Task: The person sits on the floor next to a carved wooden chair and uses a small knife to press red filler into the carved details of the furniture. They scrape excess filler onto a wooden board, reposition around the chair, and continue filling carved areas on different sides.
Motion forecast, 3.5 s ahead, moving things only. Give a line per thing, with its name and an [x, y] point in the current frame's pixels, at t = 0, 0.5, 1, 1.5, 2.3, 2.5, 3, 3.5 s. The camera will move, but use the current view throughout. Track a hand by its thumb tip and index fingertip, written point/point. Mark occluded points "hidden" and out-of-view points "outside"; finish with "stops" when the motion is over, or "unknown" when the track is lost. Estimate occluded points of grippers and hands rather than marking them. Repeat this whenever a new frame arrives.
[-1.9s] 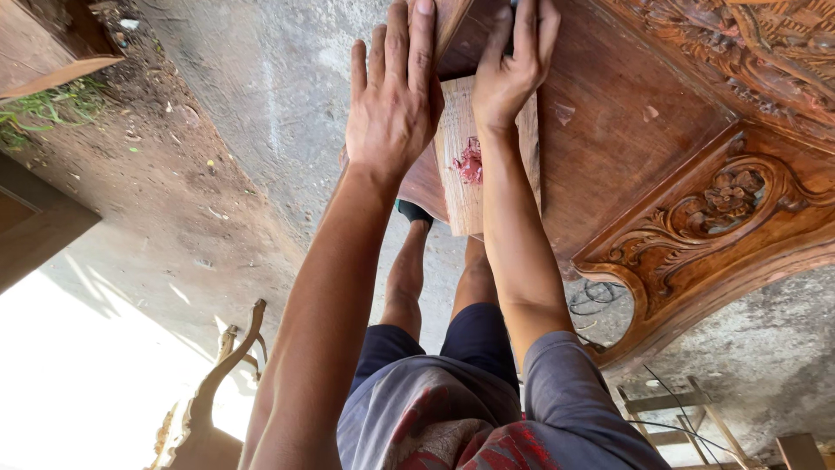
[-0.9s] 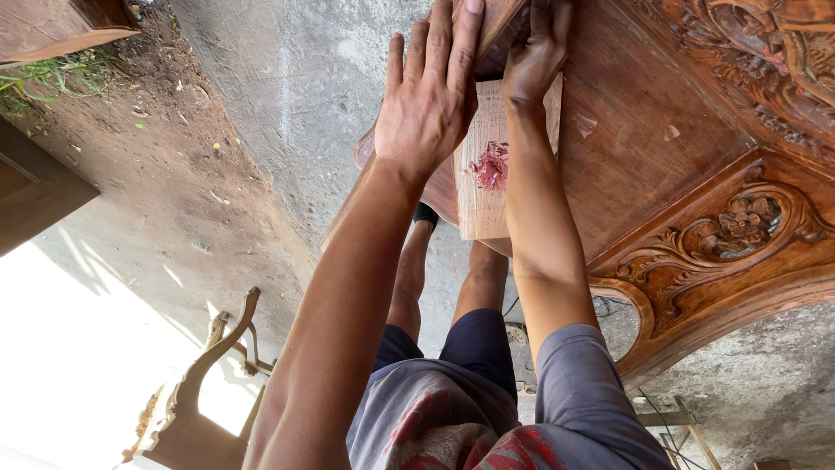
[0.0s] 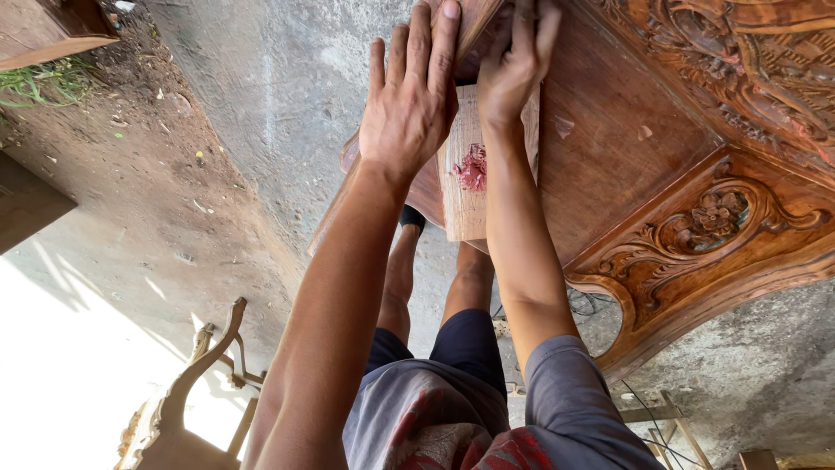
small dark-handled knife: [539, 4] [538, 2] [524, 20] hidden hidden hidden [523, 55] hidden
right hand: [513, 27]/outside [529, 19]/outside [521, 41]/outside [592, 19]/outside [563, 23]/outside [545, 30]/outside [530, 35]/[529, 15] unknown

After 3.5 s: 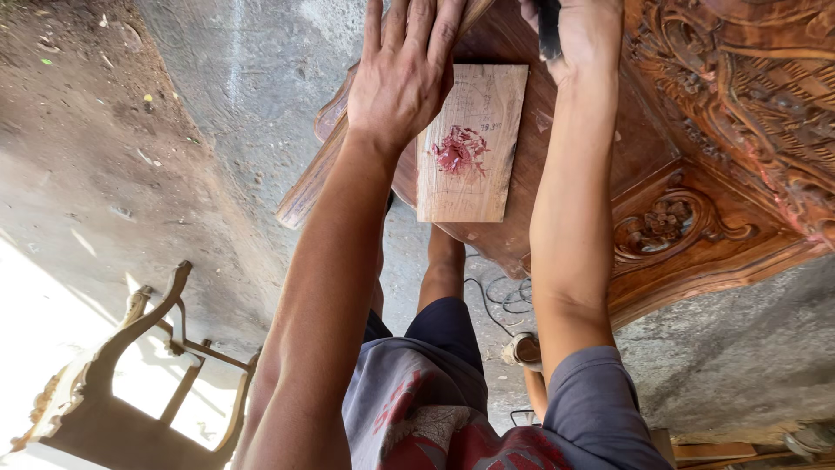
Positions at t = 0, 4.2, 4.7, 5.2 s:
small dark-handled knife: hidden hidden [503, 66] [557, 31]

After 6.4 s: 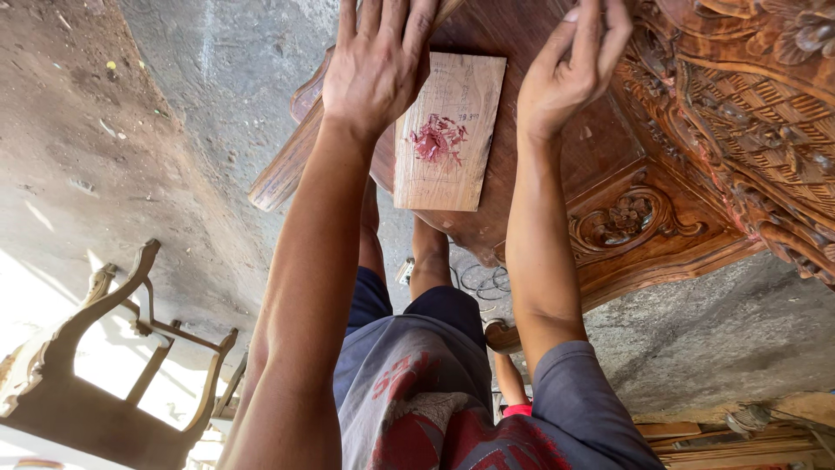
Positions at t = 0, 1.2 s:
right hand: [580, 11]/outside [479, 169]/[480, 164]

